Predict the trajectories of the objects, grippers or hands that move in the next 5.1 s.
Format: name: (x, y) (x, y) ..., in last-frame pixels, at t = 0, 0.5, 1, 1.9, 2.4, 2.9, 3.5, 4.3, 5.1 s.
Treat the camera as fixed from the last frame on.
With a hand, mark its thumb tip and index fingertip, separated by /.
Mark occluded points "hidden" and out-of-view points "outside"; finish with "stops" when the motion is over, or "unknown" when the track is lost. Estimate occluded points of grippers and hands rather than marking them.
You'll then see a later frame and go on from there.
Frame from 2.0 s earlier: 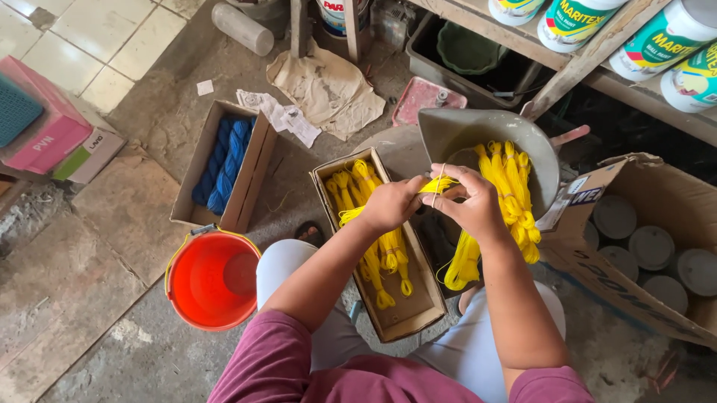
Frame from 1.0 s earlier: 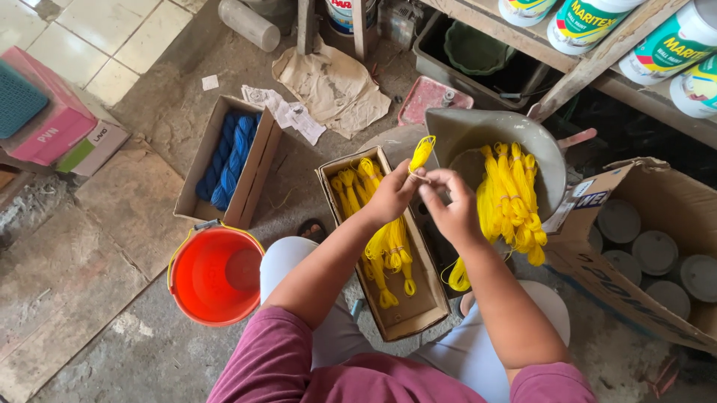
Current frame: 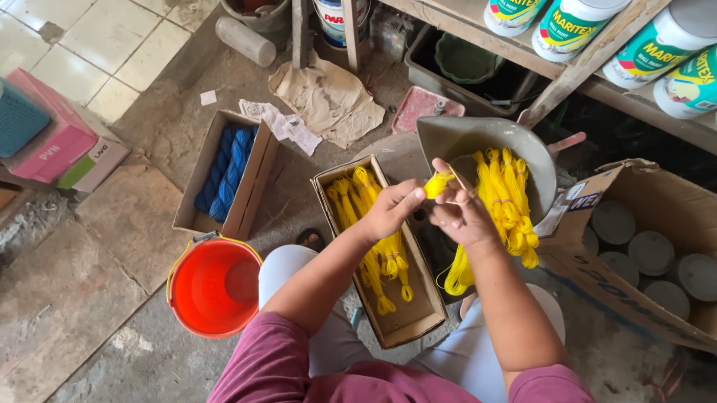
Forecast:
yellow string bundle: (407, 215) (401, 212) (407, 226) (403, 212) (404, 210) (395, 208) (392, 213) (386, 186) (397, 173)
thin rubber band: (454, 185) (428, 201) (419, 190) (440, 182) (453, 188) (455, 193) (449, 193) (358, 144) (346, 151)
left hand: (423, 191)/(419, 209) (425, 200)/(424, 200) (408, 169)/(406, 193) (421, 185)/(427, 173) (428, 193)/(438, 178) (429, 200)/(440, 188) (433, 202)/(439, 190) (344, 141)/(368, 141) (344, 142)/(337, 155)
right hand: (462, 194)/(438, 161) (425, 203)/(428, 176) (419, 208)/(430, 215) (437, 187)/(477, 145) (451, 184)/(501, 151) (453, 197)/(488, 144) (445, 198)/(474, 146) (412, 227)/(423, 197) (440, 192)/(440, 183)

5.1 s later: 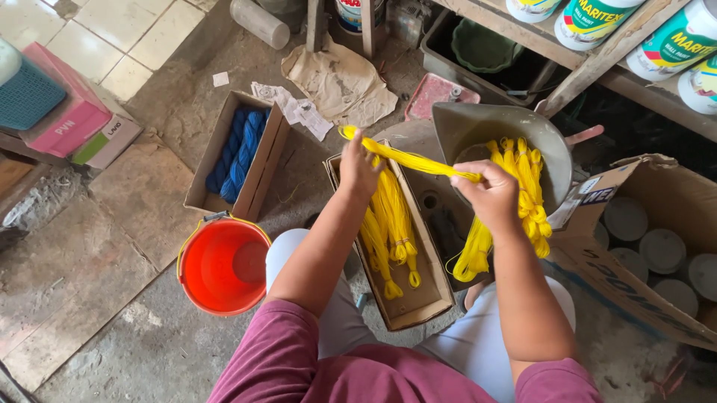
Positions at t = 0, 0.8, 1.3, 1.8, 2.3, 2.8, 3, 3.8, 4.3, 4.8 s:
yellow string bundle: (411, 160) (403, 193) (384, 189) (383, 191) (411, 201) (422, 201) (426, 219) (421, 202) (423, 202) (410, 200)
thin rubber band: hidden hidden hidden hidden (454, 169) (461, 172) (466, 177) (455, 180) (468, 175) (472, 174)
left hand: (359, 126)/(350, 140) (427, 169)/(425, 168) (400, 151)/(393, 170) (399, 143)/(388, 162) (452, 186)/(445, 178) (459, 168)/(450, 171) (458, 178)/(455, 178) (451, 180)/(447, 177) (453, 176)/(446, 175) (455, 196)/(448, 185)
right hand: (454, 179)/(455, 170) (448, 193)/(455, 179) (405, 276)/(411, 282) (409, 303)/(417, 297) (464, 161)/(456, 161) (473, 165)/(468, 167) (486, 166)/(477, 170) (460, 177)/(456, 183) (472, 175)/(459, 165) (459, 190)/(470, 148)

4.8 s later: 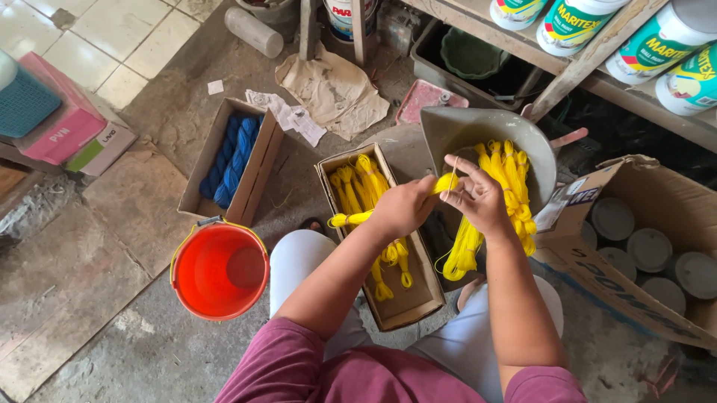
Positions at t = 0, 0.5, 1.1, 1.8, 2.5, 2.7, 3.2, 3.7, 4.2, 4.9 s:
yellow string bundle: (394, 205) (415, 214) (417, 217) (405, 209) (417, 218) (425, 218) (422, 220) (394, 207) (414, 214) (380, 209)
thin rubber band: (453, 178) (441, 190) (429, 179) (448, 189) (432, 185) (448, 179) (453, 183) (448, 183) hidden hidden
left hand: (438, 200)/(431, 190) (443, 207)/(435, 202) (418, 176)/(417, 181) (443, 193)/(441, 196) (419, 156)/(426, 166) (429, 162)/(440, 171) (436, 175)/(445, 169) (447, 193)/(449, 186) (423, 169)/(432, 174) (350, 153)/(346, 154)
right hand: (440, 194)/(451, 153) (439, 195)/(444, 185) (449, 189)/(459, 182) (447, 196)/(477, 149) (438, 195)/(446, 192) (481, 187)/(484, 180) (459, 179)/(487, 149) (457, 184)/(488, 145) (477, 170)/(478, 159) (372, 246)/(382, 226)

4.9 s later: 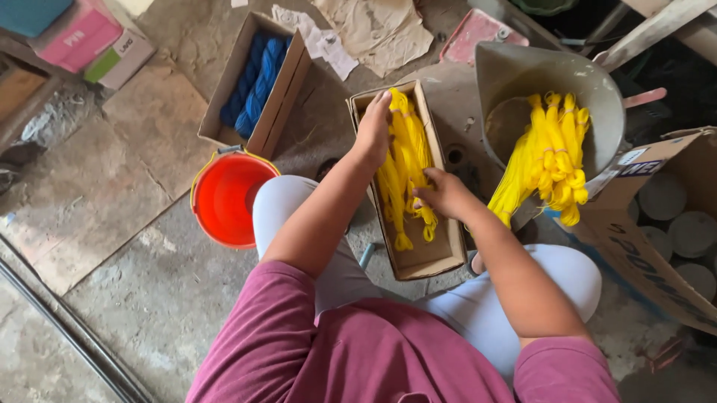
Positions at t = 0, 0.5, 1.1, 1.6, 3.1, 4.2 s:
yellow string bundle: hidden hidden (510, 181) (587, 147) (470, 146) (390, 109)
left hand: (390, 90)/(383, 91) (395, 105)/(382, 84) (443, 126)/(435, 105) (466, 134)/(465, 123) (496, 145)/(501, 119) (334, 45)/(348, 38)
right hand: (400, 195)/(412, 176) (420, 191)/(415, 174) (512, 219)/(495, 208) (599, 150)/(612, 139) (540, 112)/(540, 113) (492, 141)/(487, 131)

